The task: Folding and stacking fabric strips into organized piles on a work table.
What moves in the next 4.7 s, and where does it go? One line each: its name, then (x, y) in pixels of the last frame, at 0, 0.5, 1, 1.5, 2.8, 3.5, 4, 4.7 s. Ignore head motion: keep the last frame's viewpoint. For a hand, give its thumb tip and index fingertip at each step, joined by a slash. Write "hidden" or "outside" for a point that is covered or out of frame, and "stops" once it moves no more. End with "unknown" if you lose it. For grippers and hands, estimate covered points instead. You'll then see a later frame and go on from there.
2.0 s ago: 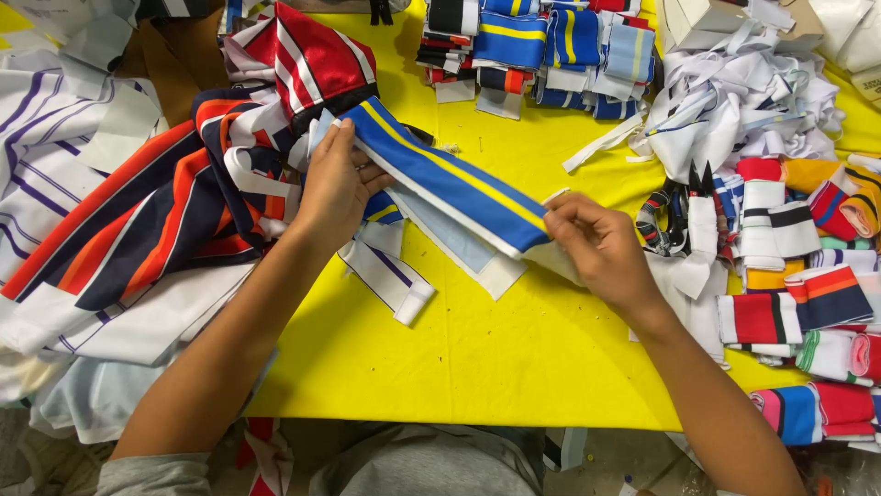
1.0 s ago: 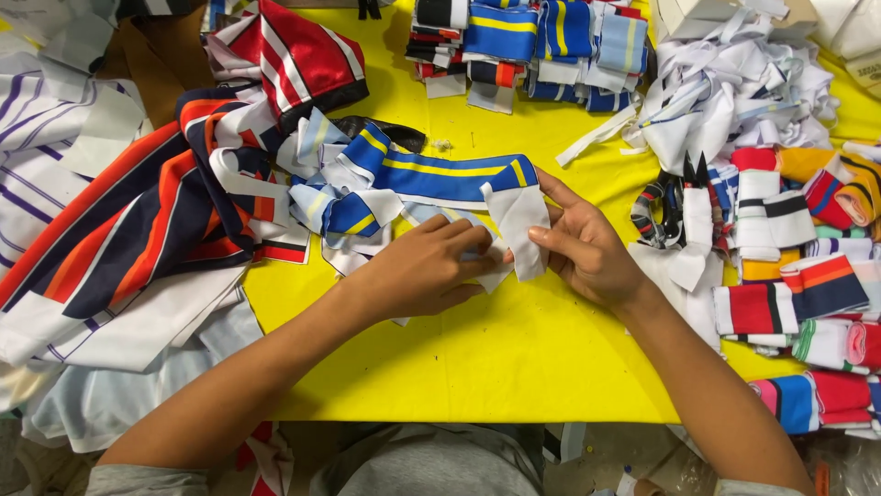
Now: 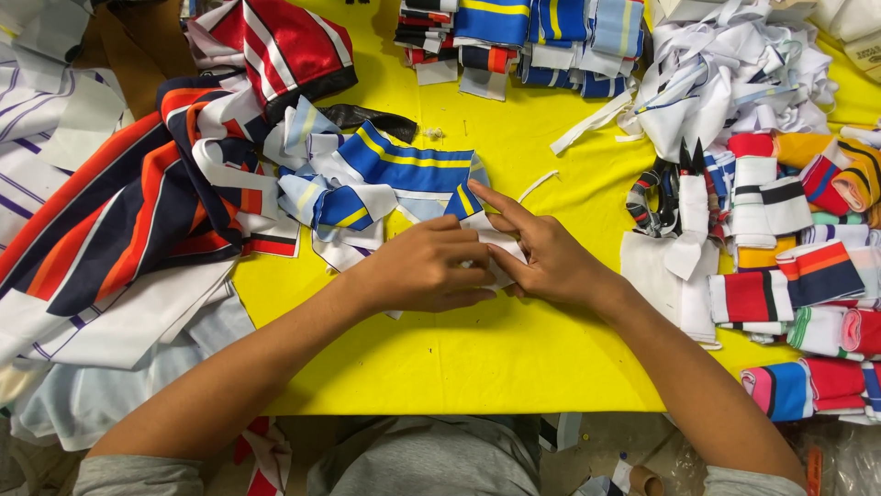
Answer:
blue fabric strip with yellow stripe: (424, 168) (422, 168) (430, 174) (510, 186) (528, 139) (508, 179) (499, 183) (478, 215)
left hand: (494, 288)/(487, 283) (494, 276)/(503, 273) (488, 233)/(492, 222) (455, 204)/(462, 189) (401, 145)/(393, 123) (485, 219)/(481, 215) (481, 208)/(479, 207) (433, 212)/(456, 198)
right hand: (494, 254)/(469, 185) (515, 228)/(510, 202) (500, 243)/(497, 242) (618, 179)/(608, 181) (698, 124)/(700, 111) (484, 222)/(483, 213) (534, 205)/(518, 196) (530, 204)/(504, 203)

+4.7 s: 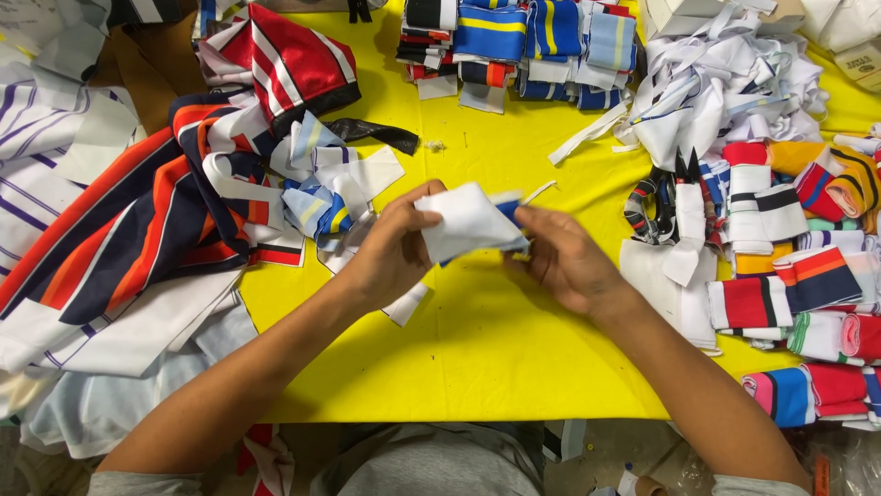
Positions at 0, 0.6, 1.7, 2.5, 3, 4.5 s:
blue fabric strip with yellow stripe: (475, 223) (500, 212) (492, 220) (488, 244) (525, 129) outside
blue fabric strip with yellow stripe: (318, 211) (318, 211) (318, 211) (318, 211) (318, 211) (300, 177)
left hand: (431, 220)/(454, 206) (463, 218)/(457, 211) (473, 221)/(467, 203) (486, 247)/(494, 222) (476, 226)/(463, 193) (464, 228)/(449, 213)
right hand: (526, 211)/(501, 211) (527, 200)/(534, 196) (523, 208)/(526, 206) (492, 243)/(491, 207) (549, 140)/(551, 119) (344, 141)/(336, 131)

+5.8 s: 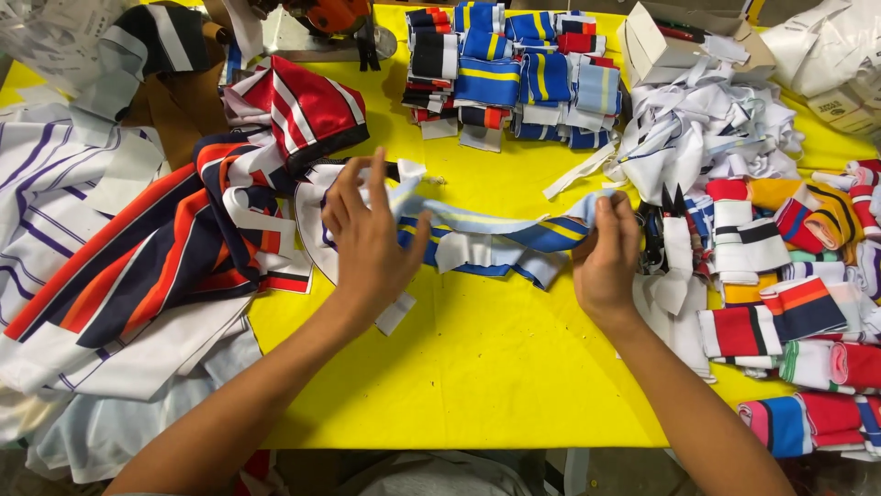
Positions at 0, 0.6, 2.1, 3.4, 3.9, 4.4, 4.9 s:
blue fabric strip with yellow stripe: (509, 237) (538, 221) (513, 252) (490, 291) (462, 245) (465, 216) (460, 228)
left hand: (420, 216)/(386, 153) (413, 228)/(408, 211) (488, 280)/(478, 293) (476, 289)/(473, 231) (406, 194)/(372, 153) (390, 187)/(364, 165) (403, 193)/(375, 166)
right hand: (605, 202)/(596, 206) (659, 180)/(642, 195) (569, 207)/(567, 179) (492, 298)/(512, 299) (505, 266)/(519, 276) (539, 240)/(543, 201) (516, 256)/(524, 238)

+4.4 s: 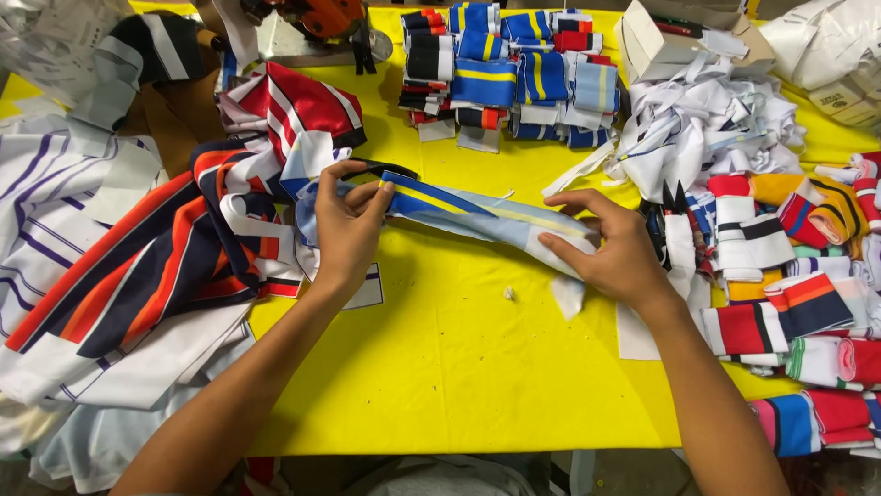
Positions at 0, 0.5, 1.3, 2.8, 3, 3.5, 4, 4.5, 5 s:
blue fabric strip with yellow stripe: (468, 215) (463, 227) (462, 216) (545, 236) (533, 235) (511, 231) (490, 230) (509, 239) (503, 240)
left hand: (392, 187)/(365, 164) (405, 193)/(376, 165) (387, 183)/(359, 159) (544, 207)/(533, 138) (532, 212)/(529, 187) (464, 224)/(447, 219) (434, 199)/(427, 205) (486, 246)/(486, 230) (485, 272)/(489, 248)
right hand: (544, 239)/(548, 198) (521, 255)/(528, 236) (570, 236)/(564, 232) (562, 212)/(575, 202) (570, 215)/(575, 203) (570, 224)/(576, 208) (548, 237)/(554, 211) (543, 236)/(551, 215) (534, 245)/(548, 222)

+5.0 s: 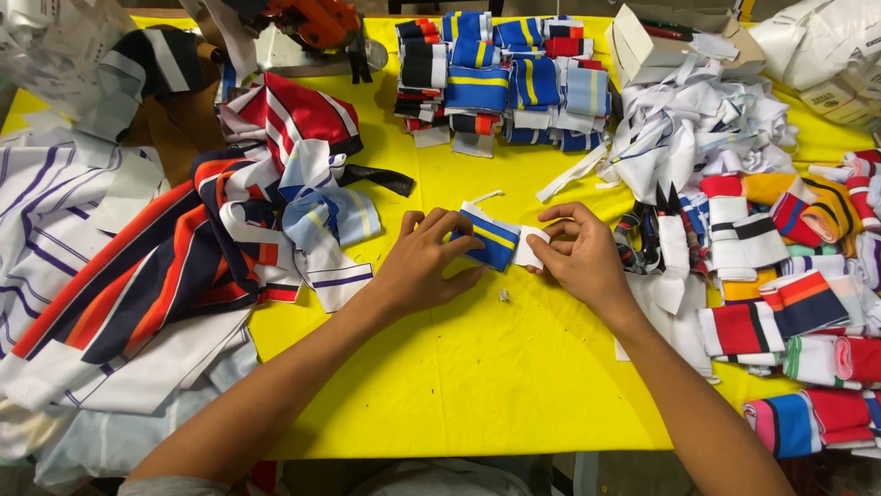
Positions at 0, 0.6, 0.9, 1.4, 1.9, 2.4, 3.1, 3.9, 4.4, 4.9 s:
blue fabric strip with yellow stripe: (496, 241) (485, 240) (487, 243) (497, 247) (501, 247) (486, 234) (491, 245) (493, 250) (491, 253) (503, 205)
left hand: (478, 273)/(482, 249) (479, 252)/(468, 220) (466, 244)/(462, 227) (476, 257)/(477, 223) (499, 278)/(499, 233) (476, 242)/(470, 215) (491, 266)/(488, 235) (481, 260)/(487, 226) (483, 274)/(492, 228) (476, 249)/(464, 208)
right hand: (525, 245)/(540, 222) (522, 237)/(529, 221) (503, 250)/(519, 240) (506, 258)/(526, 225) (522, 261)/(520, 217) (504, 255)/(517, 222) (505, 263)/(504, 252) (498, 267)/(500, 262) (500, 261)/(498, 228) (522, 216)/(524, 195)

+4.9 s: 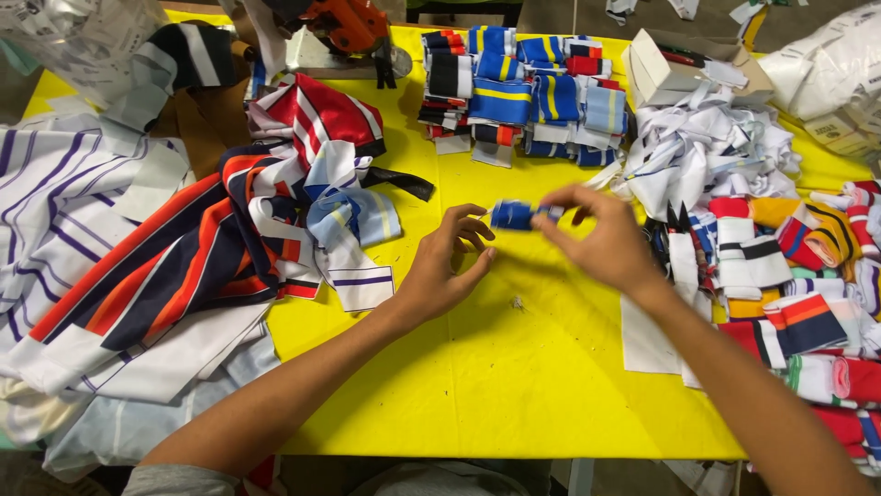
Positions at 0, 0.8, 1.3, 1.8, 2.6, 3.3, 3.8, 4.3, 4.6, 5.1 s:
blue fabric strip with yellow stripe: (520, 215) (432, 46) (438, 45) stops
light blue and royal blue strip with yellow stripe: (352, 218) (352, 218) (352, 218) (359, 213) (541, 239) (530, 254) (550, 218) (493, 254) (490, 233) (551, 233)
white fabric strip with purple stripe: (354, 276) (354, 276) (354, 276) (354, 276) (385, 182) (383, 236) stops
left hand: (494, 256)/(485, 215) (500, 286)/(502, 268) (496, 276)/(486, 274) (468, 249)/(466, 244) (397, 177)/(366, 145) (519, 301)/(511, 304) (438, 212)/(437, 200) (445, 191)/(467, 188) (389, 172)/(386, 159) (385, 160)/(368, 146)
right hand: (540, 226)/(542, 206) (439, 32)/(442, 15) (372, 73)/(381, 72) (368, 197)/(359, 191) (623, 206)/(608, 220) (576, 258)/(559, 239) (617, 266)/(610, 209) (533, 295)/(508, 255) (577, 302)/(564, 320) (727, 269)/(698, 255)

